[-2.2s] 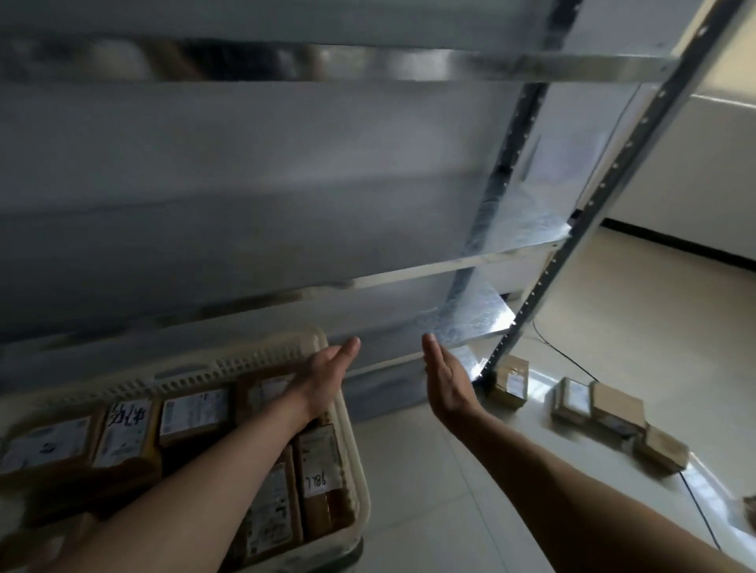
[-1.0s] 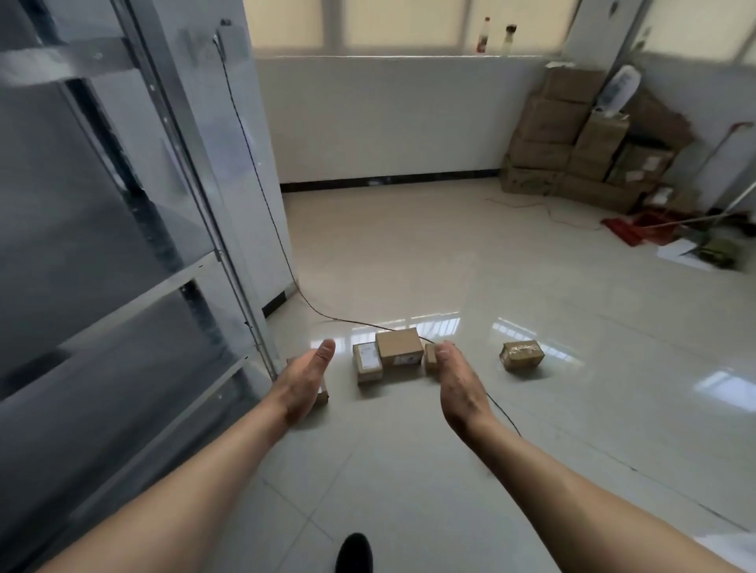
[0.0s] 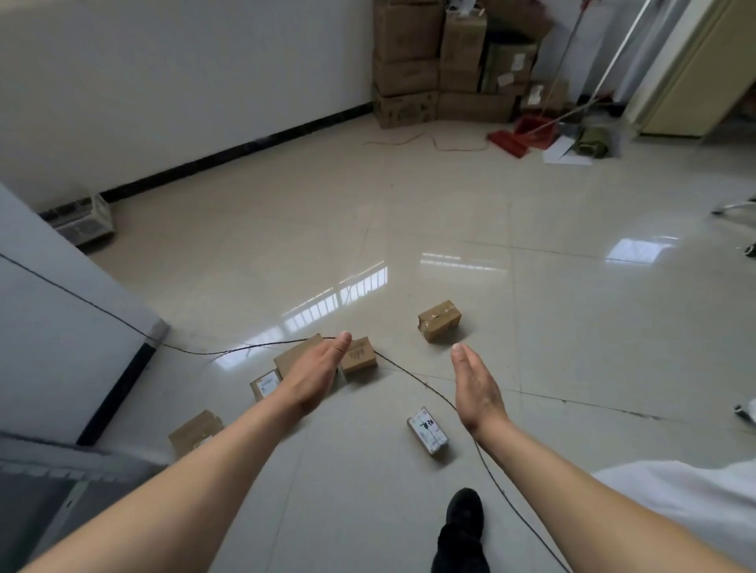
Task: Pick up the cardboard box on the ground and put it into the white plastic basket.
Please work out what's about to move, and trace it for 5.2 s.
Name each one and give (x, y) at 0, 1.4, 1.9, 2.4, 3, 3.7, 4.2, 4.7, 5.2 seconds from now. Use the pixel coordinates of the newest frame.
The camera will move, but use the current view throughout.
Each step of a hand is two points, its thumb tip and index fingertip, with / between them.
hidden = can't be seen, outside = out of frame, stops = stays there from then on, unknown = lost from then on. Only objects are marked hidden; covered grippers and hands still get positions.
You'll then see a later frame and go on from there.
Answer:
small flat cardboard box with large white label: (428, 432) (430, 426) (421, 391) (373, 343) (86, 561) hidden hidden hidden hidden
left hand: (352, 325)/(352, 338) (429, 397)/(426, 410) (409, 362)/(406, 378) (327, 326)/(347, 341) outside unknown
right hand: (455, 345)/(459, 340) (450, 423)/(440, 435) (443, 374)/(438, 389) (396, 304)/(393, 326) (96, 450)/(135, 480) unknown

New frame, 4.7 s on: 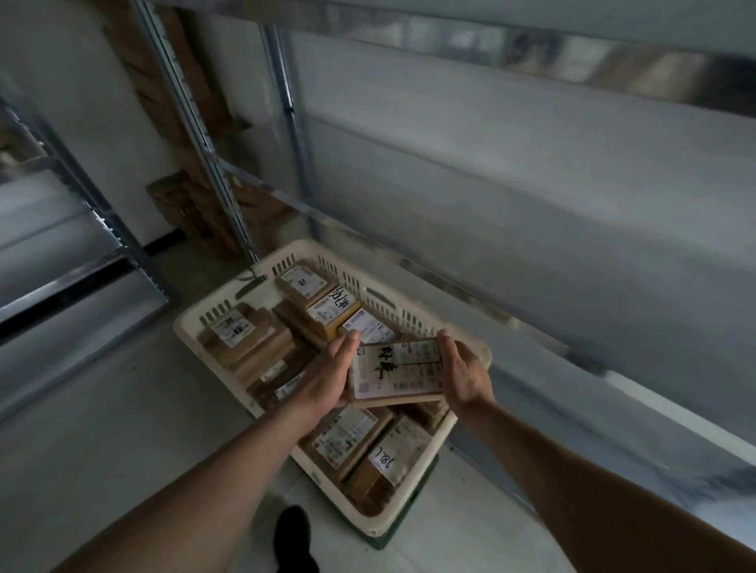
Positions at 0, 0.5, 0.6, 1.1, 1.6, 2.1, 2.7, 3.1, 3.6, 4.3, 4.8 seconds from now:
small flat cardboard box with large white label: (397, 372) (313, 346) (310, 354) (314, 392) (313, 413) (311, 405) (311, 413) (311, 413) (311, 413) hidden hidden
left hand: (353, 327)/(360, 335) (300, 312)/(306, 335) (302, 330)/(302, 348) (295, 387)/(294, 394) (298, 396)/(304, 398) (300, 395)/(309, 386) (349, 339)/(345, 346) (385, 314)/(389, 321) (441, 349)/(450, 361) outside outside
right hand: (443, 328)/(426, 346) (343, 306)/(336, 324) (335, 311)/(331, 327) (325, 346)/(325, 361) (332, 385)/(332, 390) (330, 383)/(329, 389) (352, 342)/(359, 365) (424, 333)/(420, 337) (531, 442)/(533, 437) outside unknown

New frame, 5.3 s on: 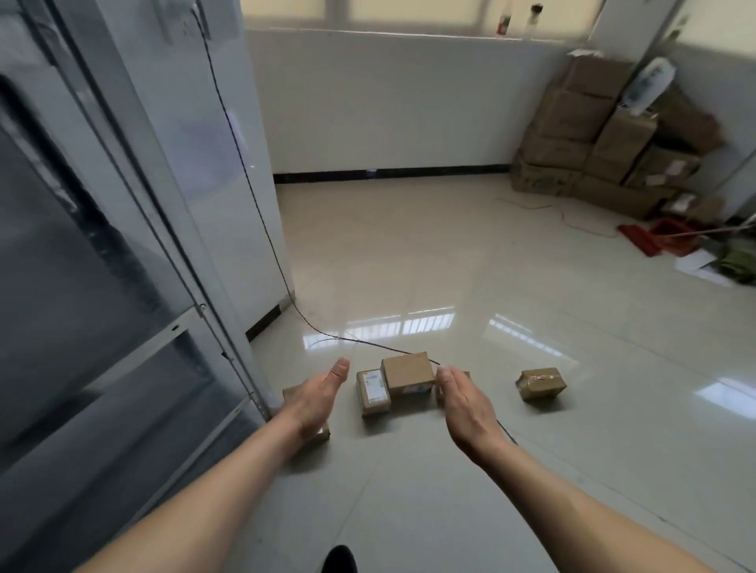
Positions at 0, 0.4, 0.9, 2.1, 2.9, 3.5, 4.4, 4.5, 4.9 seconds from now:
long cardboard box with label marked 7786 and X: (408, 373) (408, 373) (408, 373) (407, 370) (408, 377) (414, 394) (418, 365) (417, 354) (406, 322)
left hand: (348, 349)/(342, 370) (376, 302)/(375, 322) (412, 267)/(405, 288) (391, 348)/(390, 362) (395, 357)/(394, 366) (389, 363)/(395, 371) (398, 324)/(398, 338) (397, 314)/(398, 329) (388, 281)/(391, 302)
right hand: (442, 366)/(430, 381) (463, 321)/(451, 335) (484, 278)/(474, 289) (429, 348)/(429, 355) (423, 358)/(428, 358) (440, 368)/(437, 373) (439, 323)/(437, 334) (439, 310)/(437, 323) (428, 265)/(429, 284)

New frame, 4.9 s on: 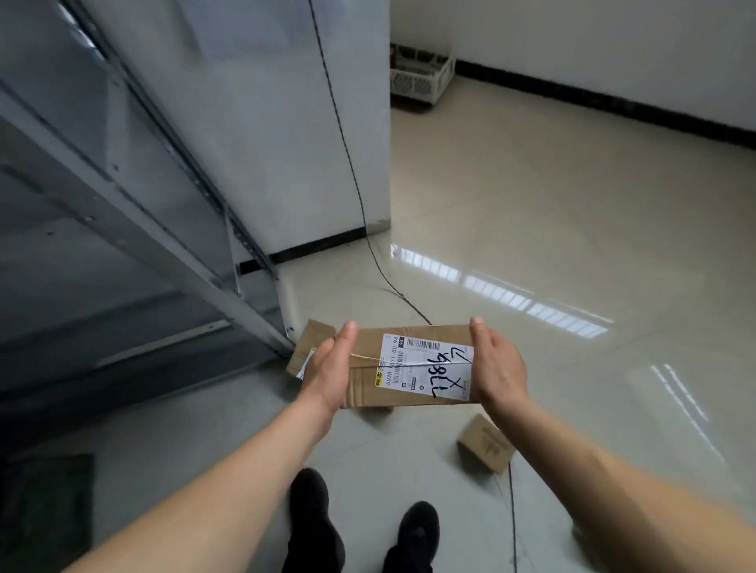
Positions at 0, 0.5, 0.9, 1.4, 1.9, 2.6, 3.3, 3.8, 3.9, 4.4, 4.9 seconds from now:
long cardboard box with label marked 7786 and X: (409, 366) (93, 453) outside outside outside outside outside outside outside outside outside
left hand: (354, 318)/(368, 342) outside/(55, 412) outside unknown
right hand: (479, 316)/(462, 346) (188, 334)/(209, 369) outside outside outside outside outside outside outside outside outside

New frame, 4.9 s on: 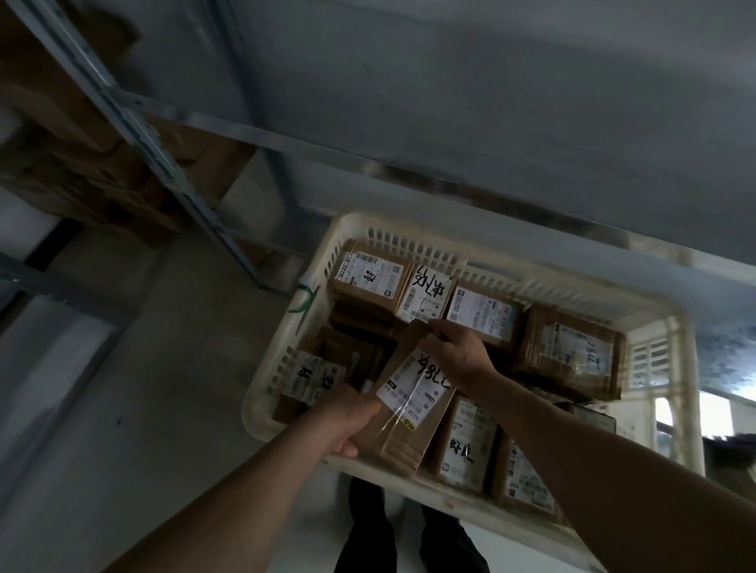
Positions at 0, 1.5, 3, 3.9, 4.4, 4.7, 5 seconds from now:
long cardboard box with label marked 7786 and X: (408, 398) (426, 406) outside hidden hidden hidden hidden
left hand: (377, 404)/(369, 414) (426, 423)/(430, 405) outside outside unknown
right hand: (424, 340)/(420, 344) (456, 382)/(461, 350) outside outside outside unknown

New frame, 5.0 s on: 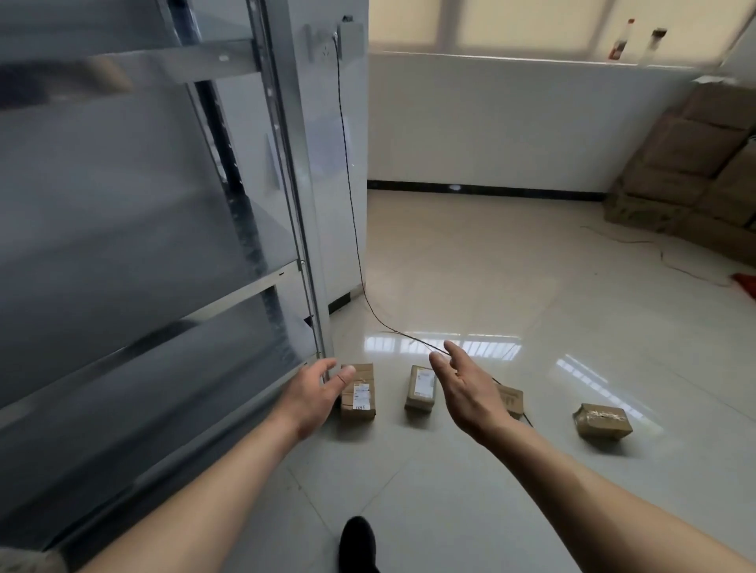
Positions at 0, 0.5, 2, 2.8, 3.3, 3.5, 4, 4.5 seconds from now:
wrinkled cardboard box with label marked 7786: (358, 391) (358, 391) (357, 388) (378, 409) (369, 405) (360, 400) (303, 403) (218, 444)
left hand: (351, 364)/(335, 357) (372, 289)/(359, 292) (352, 379)/(356, 382) (359, 398)/(364, 406) (351, 382)/(360, 400) (342, 376)/(350, 402) (299, 389)/(315, 403) (175, 472)/(223, 459)
right hand: (433, 352)/(444, 339) (424, 271)/(432, 269) (365, 350)/(366, 347) (380, 375)/(386, 381) (375, 362)/(383, 368) (368, 350)/(376, 357) (318, 335)/(321, 346) (226, 356)/(238, 369)

